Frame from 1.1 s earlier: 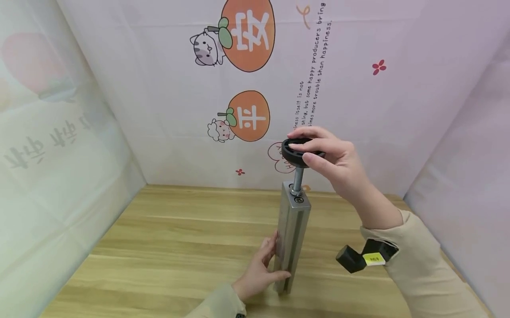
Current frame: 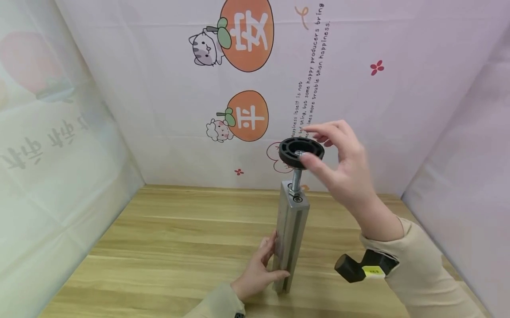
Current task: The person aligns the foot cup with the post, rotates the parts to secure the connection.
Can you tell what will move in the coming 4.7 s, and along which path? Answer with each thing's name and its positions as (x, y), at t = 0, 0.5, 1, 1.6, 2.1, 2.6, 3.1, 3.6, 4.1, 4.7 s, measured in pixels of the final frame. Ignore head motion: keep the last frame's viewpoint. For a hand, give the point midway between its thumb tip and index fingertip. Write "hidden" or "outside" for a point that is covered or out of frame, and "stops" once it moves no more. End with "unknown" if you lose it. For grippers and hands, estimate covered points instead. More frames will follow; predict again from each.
right hand: (307, 142) (310, 141) (317, 141) (315, 142) (313, 145) (310, 149) (300, 152) (295, 153) (293, 151) (312, 144)

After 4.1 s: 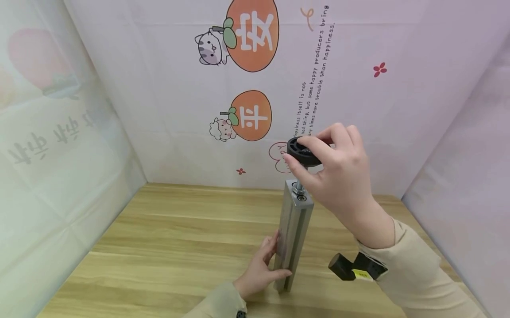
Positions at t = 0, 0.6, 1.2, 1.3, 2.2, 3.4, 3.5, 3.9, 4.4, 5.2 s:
right hand: (298, 148) (317, 142) (318, 130) (319, 131) (322, 143) (303, 153) (302, 152) (300, 149) (318, 140) (323, 138)

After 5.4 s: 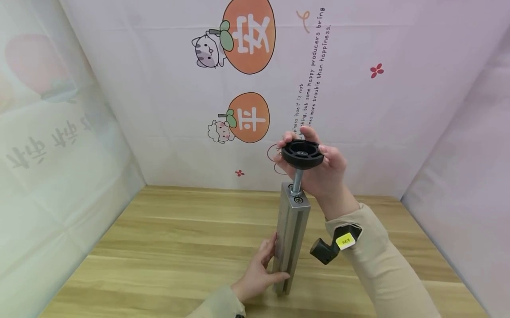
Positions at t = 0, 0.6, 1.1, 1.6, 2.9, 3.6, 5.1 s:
right hand: (316, 143) (311, 144) (299, 153) (303, 152) (315, 137) (318, 141) (296, 158)

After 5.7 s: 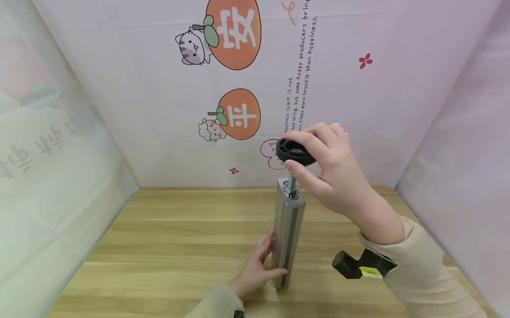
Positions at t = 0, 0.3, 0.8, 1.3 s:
black foot cup with threaded stem: (296, 155) (292, 155) (327, 156) (334, 197)
silver aluminum post: (286, 234) (285, 235) (275, 222) (271, 230)
left hand: (285, 248) (285, 250) (265, 243) (256, 245)
right hand: (290, 149) (295, 158) (326, 157) (339, 193)

